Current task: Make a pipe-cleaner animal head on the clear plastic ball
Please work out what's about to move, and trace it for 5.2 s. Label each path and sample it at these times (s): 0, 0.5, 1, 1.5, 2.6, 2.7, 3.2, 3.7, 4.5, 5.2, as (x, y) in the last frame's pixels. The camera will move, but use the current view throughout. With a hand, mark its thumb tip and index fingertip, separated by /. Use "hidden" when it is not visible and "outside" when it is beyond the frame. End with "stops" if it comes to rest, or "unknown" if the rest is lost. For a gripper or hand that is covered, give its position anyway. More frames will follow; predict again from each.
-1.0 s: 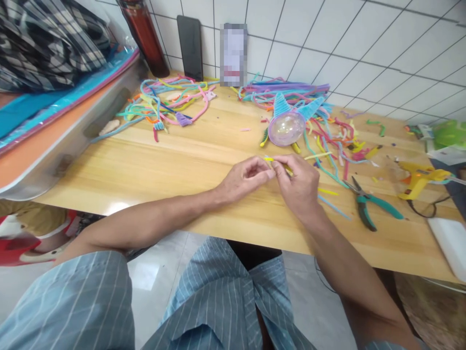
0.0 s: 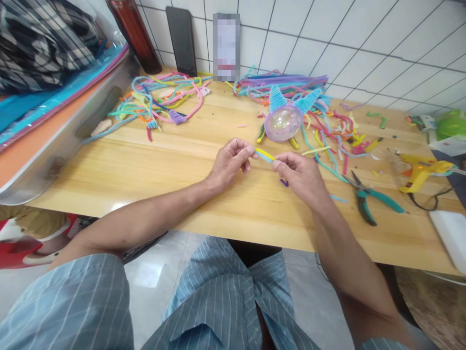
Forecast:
yellow and blue pipe cleaner pair: (277, 162) (274, 164) (271, 165) (273, 164) (280, 113) (276, 101) (299, 95) (311, 95) (299, 112) (288, 120)
left hand: (259, 144)/(248, 151) (270, 156)/(266, 156) (259, 144)/(255, 155) (263, 149)/(260, 145) (295, 85)/(263, 109) (300, 74)/(263, 106) (313, 73)/(280, 102) (308, 76)/(295, 79) (291, 88)/(263, 114) (275, 112)/(242, 128)
right hand: (274, 163)/(273, 167) (265, 164)/(268, 171) (266, 167)/(266, 169) (267, 162)/(273, 169) (276, 110)/(279, 128) (278, 100)/(281, 120) (299, 99)/(302, 113) (308, 89)/(310, 107) (297, 104)/(291, 122) (292, 118)/(285, 129)

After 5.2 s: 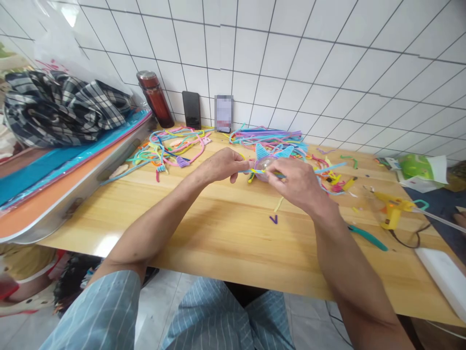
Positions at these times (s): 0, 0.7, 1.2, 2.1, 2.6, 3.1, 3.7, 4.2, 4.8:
yellow and blue pipe cleaner pair: (268, 172) (274, 164) (273, 166) (273, 164) (267, 167) (270, 163) (269, 160) (266, 169) (262, 163)
left hand: (258, 166)/(233, 178) (245, 154)/(249, 148) (265, 150)/(252, 163) (252, 160)/(258, 134) (262, 157)/(249, 152) (256, 140)/(241, 147) (248, 117)/(247, 140) (246, 134)/(251, 142) (253, 126)/(244, 139)
right hand: (271, 171)/(267, 178) (272, 164)/(281, 173) (269, 164)/(275, 173) (272, 166)/(282, 173) (266, 171)/(273, 173) (275, 162)/(273, 175) (274, 163)/(274, 170) (265, 173)/(268, 177) (265, 167)/(268, 174)

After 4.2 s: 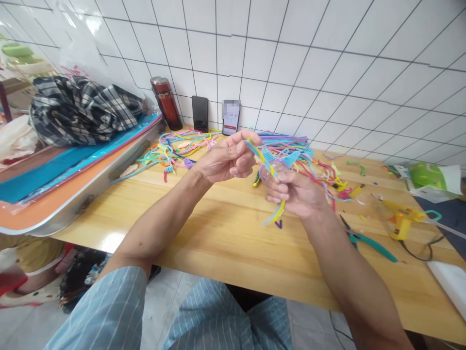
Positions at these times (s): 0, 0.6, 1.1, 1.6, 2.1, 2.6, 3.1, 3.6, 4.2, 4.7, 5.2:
yellow and blue pipe cleaner pair: (274, 173) (269, 167) (276, 166) (289, 158) (299, 149) (286, 152) (289, 159) (283, 164) (279, 167) (280, 162) (279, 154)
left hand: (256, 139)/(259, 146) (262, 131)/(253, 143) (253, 146)/(248, 151) (259, 163)/(253, 165) (275, 164)/(266, 166) (280, 160)/(273, 166) (283, 167)/(275, 172) (289, 169)/(277, 177) (291, 168)/(272, 178) (284, 165)/(271, 173) (283, 163)/(270, 171)
right hand: (273, 177)/(275, 181) (272, 171)/(274, 178) (281, 169)/(278, 176) (295, 158)/(292, 162) (305, 151)/(301, 154) (285, 157)/(283, 167) (289, 156)/(288, 164) (283, 162)/(282, 166) (280, 163)/(277, 170) (281, 159)/(276, 165) (276, 163)/(275, 160)

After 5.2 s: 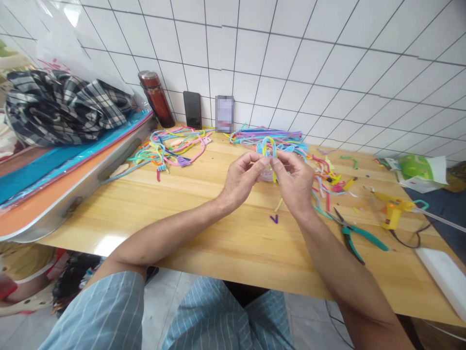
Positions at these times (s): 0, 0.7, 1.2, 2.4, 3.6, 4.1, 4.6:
yellow and blue pipe cleaner pair: (273, 149) (292, 144) (291, 156) (258, 140) (254, 144) (255, 144) (252, 142)
left hand: (277, 157)/(264, 166) (281, 163)/(269, 173) (276, 162)/(272, 165) (271, 147)/(258, 154) (271, 150)/(252, 152) (272, 148)/(255, 150) (266, 141)/(249, 148)
right hand: (270, 158)/(269, 155) (297, 148)/(291, 147) (288, 159)/(281, 162) (278, 157)/(271, 157) (271, 163)/(265, 162) (279, 150)/(268, 170) (269, 162)/(267, 167)

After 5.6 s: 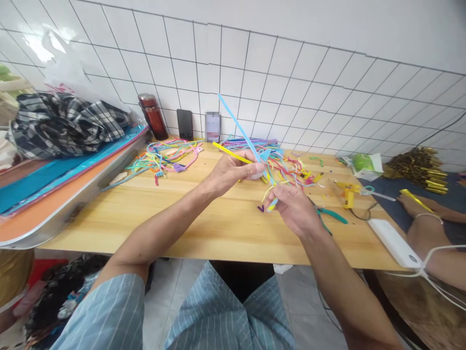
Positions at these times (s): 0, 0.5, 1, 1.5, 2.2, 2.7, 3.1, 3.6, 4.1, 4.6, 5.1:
yellow and blue pipe cleaner pair: (261, 165) (259, 178) (258, 185) (253, 186) (250, 185) (238, 183) (237, 184) (237, 185) (235, 182) stops
left hand: (269, 169)/(256, 169) (273, 185)/(257, 182) (269, 192)/(256, 189) (261, 181)/(245, 186) (256, 183)/(246, 186) (241, 180)/(236, 184) (242, 182)/(236, 186) (239, 180)/(234, 188) (235, 175)/(231, 182) (237, 178)/(234, 185) (233, 173)/(231, 181)
right hand: (273, 187)/(270, 201) (273, 206)/(270, 206) (279, 204)/(268, 231) (268, 205)/(267, 204) (262, 204)/(262, 212) (251, 203)/(255, 209) (250, 212)/(257, 226) (257, 197)/(259, 203) (260, 199)/(258, 199) (260, 205)/(264, 213) (265, 197)/(266, 195)

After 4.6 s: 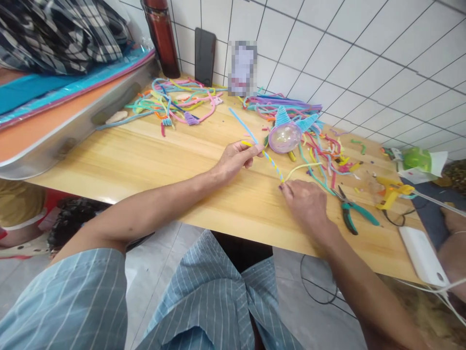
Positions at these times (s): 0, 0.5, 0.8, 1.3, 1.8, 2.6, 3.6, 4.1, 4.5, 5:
yellow and blue pipe cleaner pair: (264, 153) (262, 149) (266, 152) (266, 149) (263, 152) (264, 152) (263, 149) (256, 146) (254, 151) (257, 153)
left hand: (269, 145)/(260, 154) (263, 137)/(256, 148) (263, 141)/(258, 150) (264, 137)/(260, 147) (258, 133)/(252, 144) (261, 136)/(255, 149) (260, 127)/(250, 138) (250, 122)/(241, 130) (258, 137)/(254, 141) (257, 133)/(258, 145)
right hand: (284, 184)/(285, 194) (298, 177)/(298, 175) (311, 182)/(312, 173) (306, 181)/(301, 179) (294, 189)/(297, 179) (289, 182)/(287, 186) (285, 172)/(286, 176) (273, 178)/(274, 186) (272, 166)/(266, 179) (267, 172)/(266, 176)

